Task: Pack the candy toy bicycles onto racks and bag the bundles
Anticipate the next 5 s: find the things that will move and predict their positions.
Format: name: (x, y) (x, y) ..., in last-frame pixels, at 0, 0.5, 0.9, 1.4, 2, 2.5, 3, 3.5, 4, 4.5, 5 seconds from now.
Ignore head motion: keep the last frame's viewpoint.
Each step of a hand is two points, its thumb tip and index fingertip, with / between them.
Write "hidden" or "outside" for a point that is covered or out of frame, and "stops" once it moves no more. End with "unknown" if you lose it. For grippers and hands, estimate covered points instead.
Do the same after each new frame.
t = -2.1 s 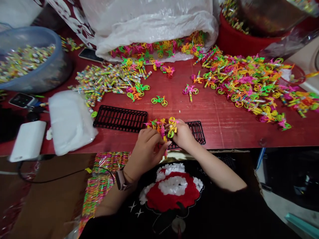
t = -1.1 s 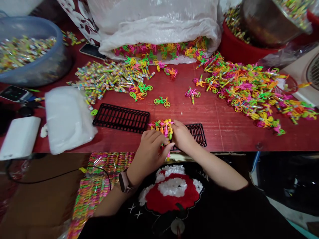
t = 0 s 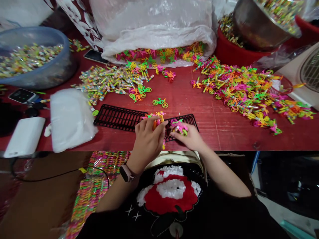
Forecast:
black slotted plastic rack: (171, 129) (172, 127) (171, 126) (170, 130) (170, 137) (169, 136) (168, 136) (168, 135) (169, 139) (169, 134) (169, 130)
pink and green candy toy bicycle: (179, 127) (169, 137) (165, 136) (166, 143) (161, 151) (163, 152) (161, 152) (160, 152) hidden hidden hidden
yellow and green candy toy bicycle: hidden hidden hidden hidden (196, 112) (172, 125) (169, 127) (168, 129) (164, 130) (162, 126) (162, 124)
orange candy toy bicycle: hidden hidden hidden hidden (201, 111) (195, 112) (195, 112) (195, 112) (195, 113) (202, 119) (176, 141)
left hand: (163, 131)/(168, 123) (166, 133)/(168, 122) (167, 133)/(168, 123) (166, 135)/(163, 136) (159, 145)/(159, 144) (163, 146)/(161, 147) (163, 143)/(162, 143) (163, 144)/(162, 141) (162, 145)/(162, 143) (162, 138)/(160, 136) (162, 138)/(162, 137)
right hand: (172, 131)/(172, 127) (171, 141)/(165, 139) (170, 139)/(164, 140) (198, 93)/(200, 93) (196, 120)/(199, 119) (167, 131)/(166, 131) (170, 133)/(166, 133) (168, 136)/(163, 132) (193, 116)/(185, 113) (195, 126)/(195, 124) (170, 144)/(166, 143)

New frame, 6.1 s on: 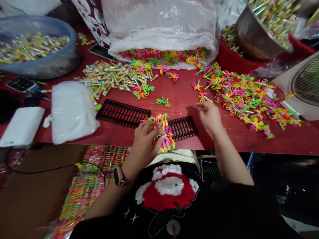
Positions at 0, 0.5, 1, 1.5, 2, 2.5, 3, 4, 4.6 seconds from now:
black slotted plastic rack: (170, 130) (168, 138) (170, 135) (169, 133) (170, 135) (170, 128) (170, 128) (169, 127) (172, 131)
orange candy toy bicycle: (171, 141) (164, 150) (168, 148) hidden hidden hidden hidden hidden hidden
orange and yellow candy toy bicycle: (203, 98) (200, 111) (176, 129) (170, 129) (170, 128) (167, 121) hidden hidden hidden
orange and pink candy toy bicycle: (197, 86) (197, 86) (197, 86) (197, 86) (197, 84) (192, 115) (181, 127) (170, 138) (172, 141)
left hand: (164, 136)/(165, 135) (156, 143)/(158, 142) (159, 142)/(160, 142) (165, 143)/(166, 139) (168, 142)/(168, 140) (167, 133)/(165, 131) (168, 133)/(165, 131) (170, 132)/(170, 127) (173, 135)/(170, 132)
right hand: (198, 109)/(193, 107) (198, 116)/(198, 115) (170, 131)/(167, 131) (172, 134)/(167, 133) (200, 88)/(195, 82) (197, 119)/(192, 112) (183, 129)/(181, 130) (173, 141)/(167, 139) (244, 124)/(251, 120)

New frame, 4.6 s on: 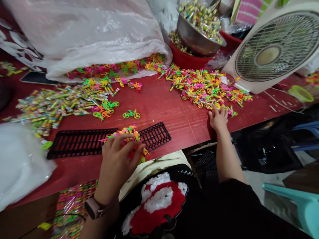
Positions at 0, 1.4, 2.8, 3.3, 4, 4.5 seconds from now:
black slotted plastic rack: (142, 142) (142, 142) (137, 143) (134, 145) stops
bunch of candy toy bicycles: (219, 107) (181, 106) stops
yellow candy toy bicycle: hidden (149, 131) (138, 134) stops
left hand: (144, 146)/(140, 144) (147, 149)/(134, 126) (132, 149)/(132, 128) (122, 156)/(120, 147) (137, 165)/(114, 154) (119, 166)/(96, 156)
right hand: (211, 112)/(216, 106) (147, 135)/(141, 133) (143, 151)/(138, 151) (166, 136)/(162, 133) (189, 130)/(185, 124) (186, 129)/(179, 122)

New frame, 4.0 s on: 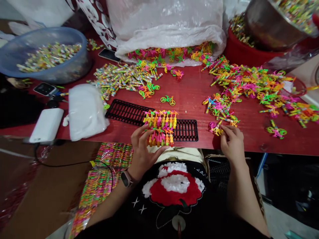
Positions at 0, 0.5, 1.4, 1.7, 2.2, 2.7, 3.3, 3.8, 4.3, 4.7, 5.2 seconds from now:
black slotted plastic rack: (172, 130) (170, 130) (169, 129) (169, 129) (166, 128) (165, 128) (166, 127) (165, 127) (166, 129) (167, 128) (172, 131)
left hand: (167, 147)/(155, 130) (153, 141)/(140, 127) (152, 136)/(146, 127) (152, 137)/(146, 127) (151, 139)/(148, 128) (153, 138)/(148, 128) (152, 136)/(148, 128) (154, 140)/(148, 128) (158, 142)/(150, 129) (158, 144)/(149, 128) (162, 146)/(149, 130)
right hand: (223, 133)/(219, 126) (219, 132)/(214, 122) (213, 130)/(211, 125) (214, 128)/(213, 122) (153, 138)/(150, 131) (155, 140)/(150, 134) (154, 141)/(152, 136) (159, 134)/(154, 130) (160, 133)/(153, 126) (160, 133)/(154, 128) (208, 121)/(210, 117)

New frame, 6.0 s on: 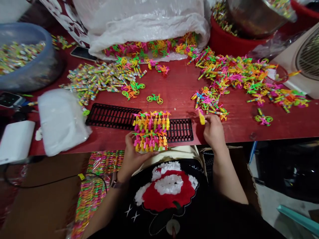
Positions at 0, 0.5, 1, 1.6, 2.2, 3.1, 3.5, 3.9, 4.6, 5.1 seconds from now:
black slotted plastic rack: (164, 131) (162, 133) (163, 134) (165, 132) (165, 133) (165, 135) (165, 133) (161, 139) (171, 140) (176, 137)
yellow and pink candy toy bicycle: (201, 117) (178, 117) (184, 121) (172, 141) (171, 143) (169, 145) (168, 145) hidden hidden hidden
orange and yellow candy toy bicycle: (222, 114) (222, 114) (222, 114) (222, 114) (222, 114) (222, 114) (222, 111) (221, 112) (223, 118) (202, 122)
left hand: (155, 151)/(137, 133) (154, 149)/(139, 132) (152, 147)/(140, 131) (150, 146)/(140, 132) (149, 146)/(140, 131) (148, 144)/(142, 137) (145, 145)/(143, 139) (140, 146)/(140, 136) (162, 138)/(165, 120) (176, 131)/(180, 115)
right hand: (202, 120)/(200, 119) (173, 123)/(175, 120) (175, 126)/(178, 124) (171, 142)/(170, 140) (170, 142)/(172, 143) (171, 143)/(169, 144) (217, 115)/(212, 112) (216, 118)/(217, 118) (228, 123)/(234, 121) (199, 126)/(199, 127)

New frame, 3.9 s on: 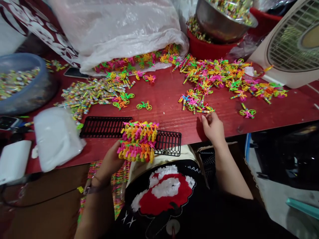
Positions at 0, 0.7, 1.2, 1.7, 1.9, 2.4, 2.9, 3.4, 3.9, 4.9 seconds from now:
black slotted plastic rack: (152, 142) (156, 140) (162, 137) (161, 136) (161, 135) (161, 137) (159, 138) (158, 138) (156, 134) (152, 133)
orange and yellow candy toy bicycle: (208, 110) (211, 116) (191, 122) (168, 127) (165, 127) (165, 126) hidden hidden hidden hidden
pink and green candy toy bicycle: hidden hidden hidden hidden hidden hidden (192, 104) (193, 108) (172, 139) (164, 141)
left hand: (132, 151)/(131, 142) (148, 140)/(149, 123) (162, 133)/(163, 117) (164, 130)/(164, 117) (163, 130)/(164, 118) (171, 128)/(167, 119) (168, 126)/(170, 124) (166, 122)/(167, 124) (162, 127)/(167, 123) (156, 127)/(161, 125)
right hand: (201, 116)/(203, 116) (214, 119)/(220, 117) (185, 125)/(185, 126) (170, 129)/(168, 132) (170, 129)/(166, 131) (171, 129)/(167, 127) (193, 108)/(193, 101) (197, 114)/(196, 112) (165, 141)/(166, 143) (165, 143)/(162, 143)

